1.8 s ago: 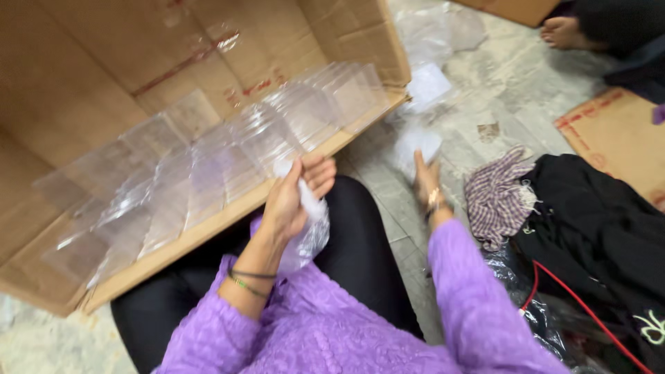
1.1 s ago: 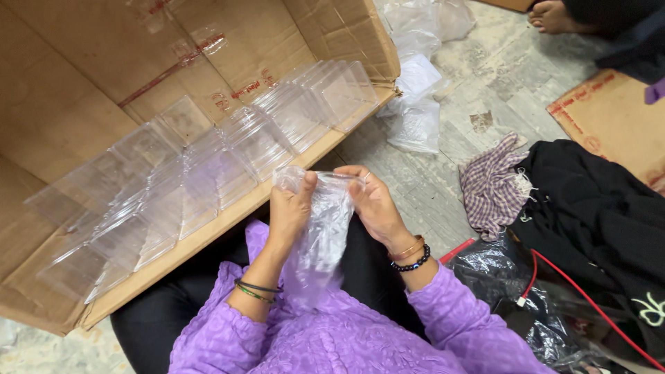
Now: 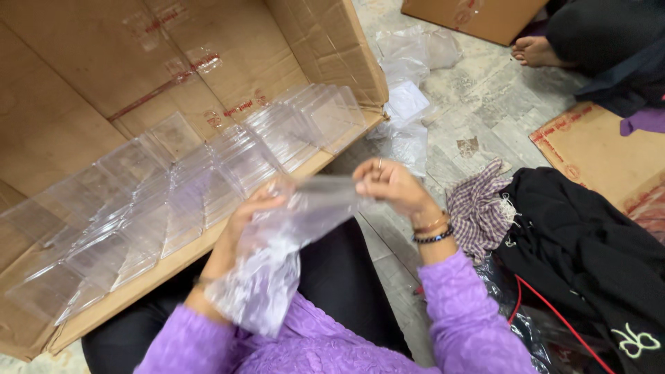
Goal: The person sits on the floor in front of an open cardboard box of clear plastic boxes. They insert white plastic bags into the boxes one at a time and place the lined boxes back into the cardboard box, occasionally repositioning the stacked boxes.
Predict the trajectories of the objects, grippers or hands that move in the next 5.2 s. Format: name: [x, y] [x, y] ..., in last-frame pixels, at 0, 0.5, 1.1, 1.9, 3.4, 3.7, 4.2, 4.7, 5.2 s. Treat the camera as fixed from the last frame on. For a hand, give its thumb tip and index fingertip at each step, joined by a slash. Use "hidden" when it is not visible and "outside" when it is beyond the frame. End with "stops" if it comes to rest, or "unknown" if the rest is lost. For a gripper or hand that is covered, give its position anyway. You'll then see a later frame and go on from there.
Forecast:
thin clear plastic bag: [317, 208] [334, 180] [324, 244] [420, 134] stops
clear plastic box: hidden [340, 172] [323, 242] [421, 133] stops
thin clear plastic bag: [260, 286] [320, 246] [293, 295] [286, 255] [322, 116] [331, 114] [331, 260] [320, 255] [383, 186]
clear plastic box: hidden hidden hidden hidden [329, 122] [335, 117] [329, 234] [322, 250] [382, 187]
left hand: [271, 190]/[290, 188] [307, 173]/[308, 170] [307, 202]/[301, 207] [289, 190]/[292, 180] [301, 110]/[302, 114] [303, 108]/[302, 116] [291, 239]/[293, 229] [291, 230]/[301, 231] [387, 313]/[397, 300]
right hand: [361, 187]/[355, 177] [375, 151]/[377, 168] [344, 253]/[352, 215] [330, 205]/[325, 200] [334, 75]/[339, 83] [347, 79]/[343, 95] [369, 219]/[365, 226] [349, 229]/[350, 235] [399, 182]/[388, 191]

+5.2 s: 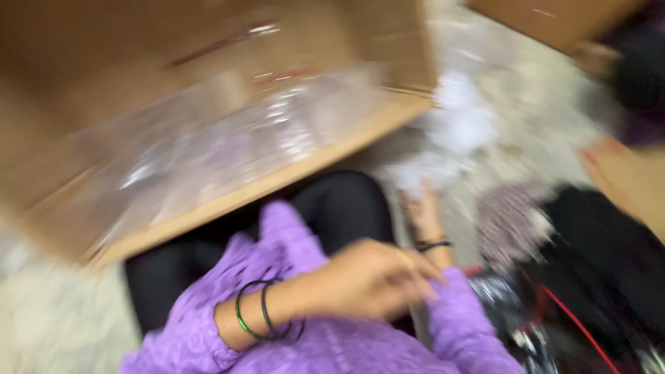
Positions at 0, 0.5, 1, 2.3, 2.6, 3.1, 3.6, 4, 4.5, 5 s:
thin clear plastic bag: [418, 175] [425, 155] stops
clear plastic box: [418, 175] [426, 154] stops
clear packet of white bags: hidden outside outside [186, 329] [190, 324] [185, 330] [187, 334] [177, 338] outside outside
bunch of white plastic bags: hidden hidden hidden hidden hidden hidden [184, 328] [188, 318] [232, 265] [238, 286]
right hand: [431, 175]/[417, 184] [426, 140]/[459, 125] unknown

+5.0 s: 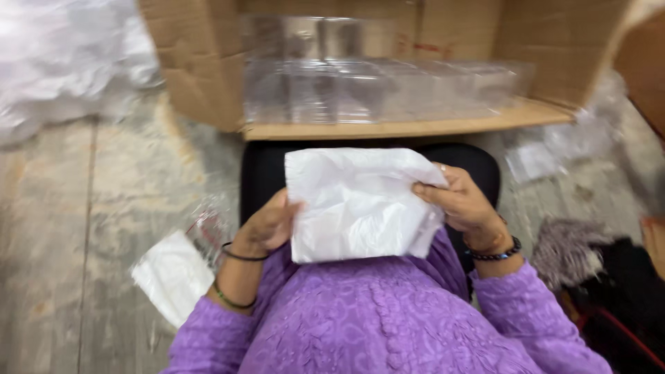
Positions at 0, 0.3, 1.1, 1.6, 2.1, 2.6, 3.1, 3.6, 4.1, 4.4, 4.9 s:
bunch of white plastic bags: [362, 205] [352, 208] [373, 192] [334, 166] [331, 142] [375, 144] [360, 142] [221, 103] [257, 156] [330, 138] [364, 140]
clear plastic box: hidden hidden hidden [383, 35] [383, 35] [383, 35] [383, 35] [381, 30] [405, 8] [404, 95] hidden
left hand: [287, 191]/[321, 181] [297, 208]/[304, 199] [387, 176]/[394, 178] [276, 82]/[289, 77] [327, 137]/[338, 156] [335, 133]/[340, 132] [195, 70]/[237, 57] [198, 52]/[212, 66] [230, 113]/[247, 124] [314, 79]/[332, 83] [339, 81]/[360, 82]
right hand: [417, 190]/[407, 171] [420, 211]/[408, 188] [433, 151]/[419, 132] [351, 208]/[343, 211] [346, 179]/[345, 192] [384, 186]/[372, 199] [363, 184]/[349, 192] [375, 33]/[382, 20] [404, 26]/outside [403, 118]/[400, 68] [393, 166]/[400, 152]

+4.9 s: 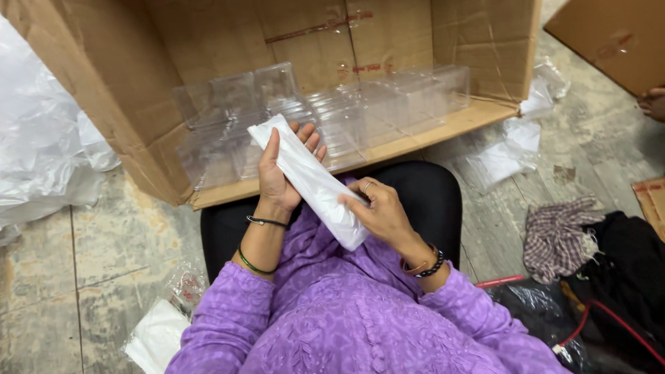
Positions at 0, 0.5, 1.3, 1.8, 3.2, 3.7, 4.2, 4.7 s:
bunch of white plastic bags: [310, 182] [354, 178] [334, 181] [326, 210] [332, 193] [374, 230] [343, 226] [308, 196]
thin clear plastic bag: hidden hidden hidden hidden [338, 109] [404, 217] [467, 201] [478, 193]
clear plastic box: hidden hidden hidden hidden [351, 150] [407, 218] [467, 204] [478, 195]
left hand: [271, 133]/[296, 126] [334, 168]/[343, 152] [334, 171]/[331, 170] [335, 197]/[326, 193] [322, 150]/[326, 154] [391, 199]/[384, 195] [340, 191]/[343, 192] [315, 176]/[308, 179]
right hand: [341, 202]/[347, 186] [403, 200]/[399, 202] [357, 173]/[361, 160] [357, 185]/[354, 183] [386, 130]/[387, 143] [432, 233]/[444, 209] [466, 199]/[471, 205] [330, 186]/[329, 174]

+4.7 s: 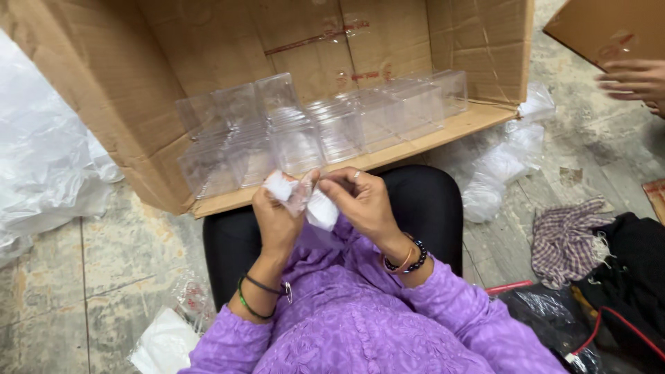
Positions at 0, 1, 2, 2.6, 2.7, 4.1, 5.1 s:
bunch of white plastic bags: [306, 203] [277, 256] [226, 232] [246, 230] [246, 232] [273, 277] [249, 270]
thin clear plastic bag: hidden [272, 247] [242, 162] [242, 151] [237, 150] [497, 163] hidden
clear plastic box: hidden hidden [263, 164] [266, 166] [264, 166] [500, 168] hidden
left hand: [312, 183]/[306, 186] [265, 225]/[270, 225] [248, 170]/[248, 167] [238, 167]/[239, 160] [235, 160]/[236, 159] [279, 218]/[285, 237] [242, 225]/[242, 219]
right hand: [328, 193]/[327, 181] [292, 198]/[293, 207] [282, 148]/[278, 139] [287, 153]/[284, 145] [285, 150]/[285, 148] [507, 182]/[494, 174] [462, 270]/[482, 261]

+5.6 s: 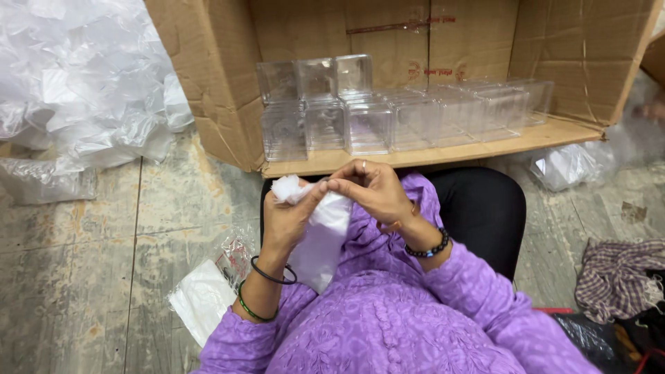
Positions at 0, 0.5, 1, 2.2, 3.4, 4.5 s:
bunch of white plastic bags: [315, 229] [319, 242] [331, 181] [333, 259] [348, 222] [377, 187]
thin clear plastic bag: hidden [345, 201] [358, 135] [559, 183] [583, 204] [583, 204]
clear plastic box: [369, 130] [369, 130] [363, 135] [565, 191] [585, 202] [585, 202]
thin clear plastic bag: hidden hidden hidden hidden [364, 190] [420, 142]
left hand: [324, 186]/[317, 190] [340, 186]/[340, 194] [334, 118]/[336, 112] [380, 211]/[375, 219] [360, 172]/[355, 166] [393, 116]/[396, 124]
right hand: [333, 184]/[332, 179] [362, 174]/[361, 186] [384, 120]/[386, 115] [568, 205]/[554, 194] [385, 167]/[378, 166] [449, 121]/[448, 124]

